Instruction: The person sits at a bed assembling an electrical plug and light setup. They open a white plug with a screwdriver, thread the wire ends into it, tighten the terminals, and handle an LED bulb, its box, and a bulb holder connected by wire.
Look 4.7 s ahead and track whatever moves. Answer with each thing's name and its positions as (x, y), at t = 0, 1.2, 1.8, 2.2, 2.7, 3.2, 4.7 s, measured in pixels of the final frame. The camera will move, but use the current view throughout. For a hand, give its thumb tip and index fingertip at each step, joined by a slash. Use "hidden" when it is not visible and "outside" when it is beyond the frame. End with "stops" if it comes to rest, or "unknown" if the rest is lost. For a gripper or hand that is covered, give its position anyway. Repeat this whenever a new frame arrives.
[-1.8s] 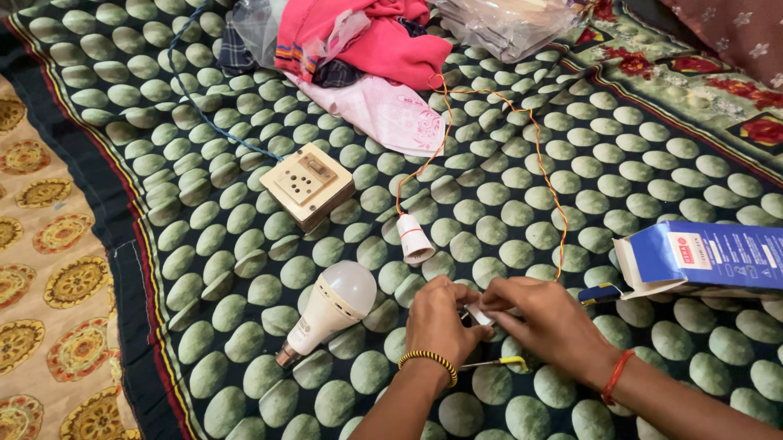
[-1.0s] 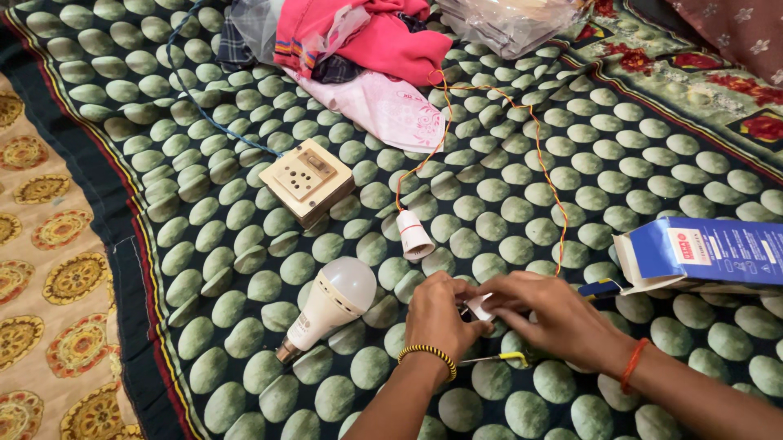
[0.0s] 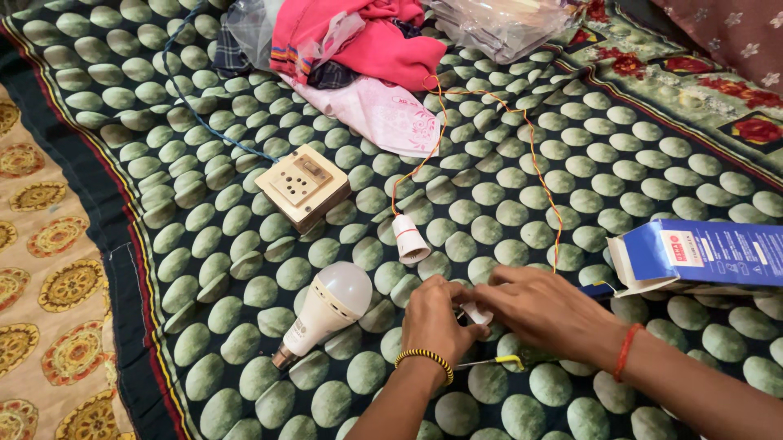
green and yellow screwdriver: (511, 359) (541, 301) (532, 290) (516, 292) (513, 296) (513, 293) (525, 289)
right hand: (494, 320)/(467, 297) (559, 322)/(523, 295) (540, 310)/(517, 289) (529, 309)/(510, 295) (528, 309)/(497, 299) (529, 305)/(501, 295) (530, 305)/(511, 284)

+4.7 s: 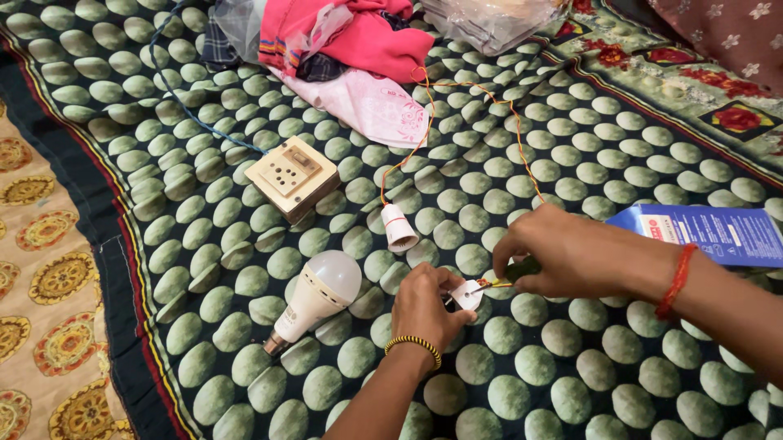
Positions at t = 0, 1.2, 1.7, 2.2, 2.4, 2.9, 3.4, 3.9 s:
white electrical plug on orange wire: (467, 295) (467, 295) (469, 297) (468, 297) (469, 298) (474, 302) (480, 302) (484, 310)
green and yellow screwdriver: (511, 275) (529, 241) (475, 273) (473, 274) (481, 267) (492, 273) (494, 273) (495, 281)
left hand: (473, 321)/(458, 290) (472, 320)/(457, 289) (473, 320)/(459, 289) (478, 313)/(461, 289) (470, 309)/(459, 281) (470, 314)/(469, 289) (463, 319)/(473, 285) (463, 322)/(482, 290)
right hand: (517, 291)/(498, 270) (536, 256)/(527, 228) (481, 310)/(464, 280) (479, 304)/(471, 279) (477, 307)/(479, 286) (479, 314)/(491, 290) (483, 319)/(493, 291) (493, 322)/(493, 294)

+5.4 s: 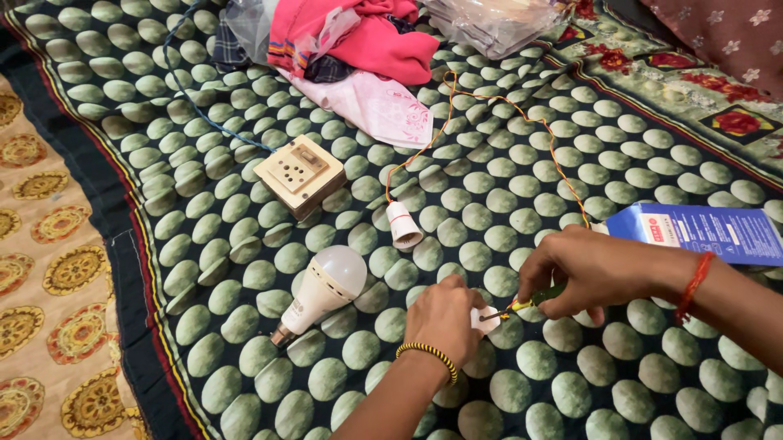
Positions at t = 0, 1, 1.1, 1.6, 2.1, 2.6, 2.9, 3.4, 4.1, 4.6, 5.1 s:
green and yellow screwdriver: (531, 301) (505, 311) (503, 311) (496, 314) (510, 308) (493, 313) (514, 298) (509, 297) (506, 298) (498, 306) (497, 300)
right hand: (542, 315)/(522, 303) (508, 307)/(492, 305) (506, 302)/(493, 298) (506, 315)/(503, 312) (518, 314)/(492, 298) (511, 310)/(529, 297) (528, 303)/(510, 281) (519, 313)/(511, 273) (511, 312)/(494, 276) (489, 298)/(497, 262) (506, 304)/(499, 276)

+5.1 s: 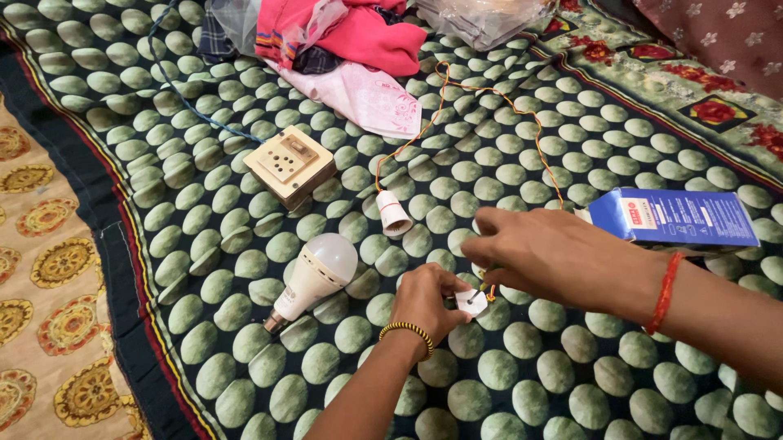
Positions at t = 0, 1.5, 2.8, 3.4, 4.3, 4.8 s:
right hand: (493, 288)/(487, 262) (487, 296)/(490, 261) (494, 275)/(529, 264) (503, 302)/(484, 277) (489, 296)/(474, 258) (490, 286)/(492, 270)

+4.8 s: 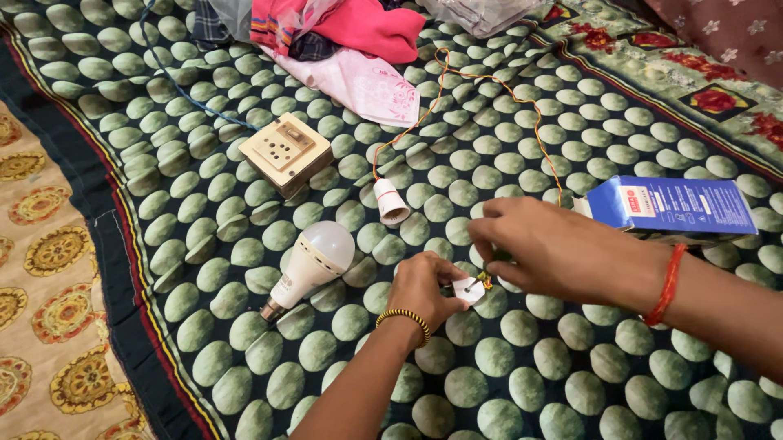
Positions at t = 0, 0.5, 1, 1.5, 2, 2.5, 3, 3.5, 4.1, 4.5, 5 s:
green and yellow screwdriver: (487, 275) (488, 272) (495, 268) (502, 264) (502, 274) (497, 275) (490, 282) (488, 282) (489, 284) (494, 284) (522, 230)
right hand: (488, 274)/(490, 258) (500, 285)/(480, 272) (480, 278)/(456, 272) (492, 258)/(515, 256) (509, 290)/(496, 267) (507, 287)/(494, 273) (513, 291)/(494, 282) (490, 278)/(504, 267) (492, 289)/(494, 278) (493, 284)/(514, 293) (516, 228)/(536, 248)

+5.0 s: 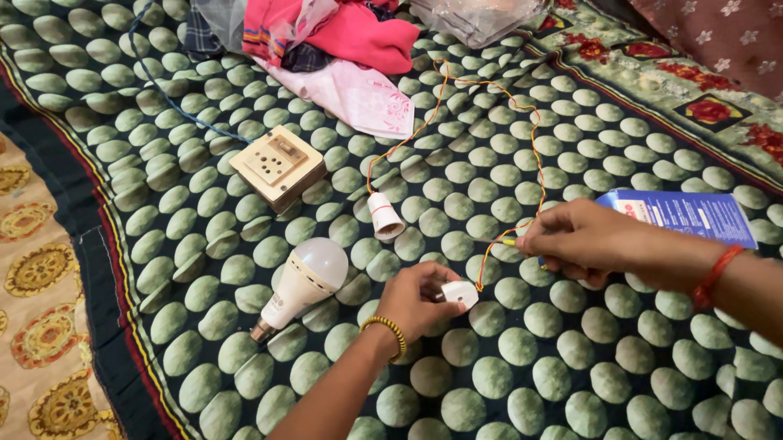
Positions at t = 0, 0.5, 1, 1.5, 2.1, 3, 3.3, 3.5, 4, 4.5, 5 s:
white electrical plug on orange wire: (460, 293) (449, 272) (450, 276) (449, 278) (457, 285) (457, 297) (464, 302) (461, 302) (455, 299) stops
green and yellow screwdriver: (519, 243) (522, 289) (512, 267) (521, 256) (517, 263) (519, 281) (530, 284) (512, 267) (516, 293) (504, 291) (492, 293)
left hand: (460, 311)/(455, 286) (442, 274)/(444, 264) (450, 289)/(448, 269) (446, 296)/(445, 273) (457, 300)/(450, 277) (456, 314)/(443, 284) (458, 297)/(452, 291) (452, 290)/(444, 290) (460, 326)/(448, 290) stops
right hand: (512, 241)/(533, 261) (504, 281)/(514, 288) (487, 276)/(485, 268) (496, 255)/(489, 256) (488, 271)/(483, 268) (487, 293)/(484, 293) (497, 269)/(498, 281) (498, 262)/(504, 284) (512, 312)/(501, 289) (517, 309)/(498, 287) (510, 309)/(487, 289)

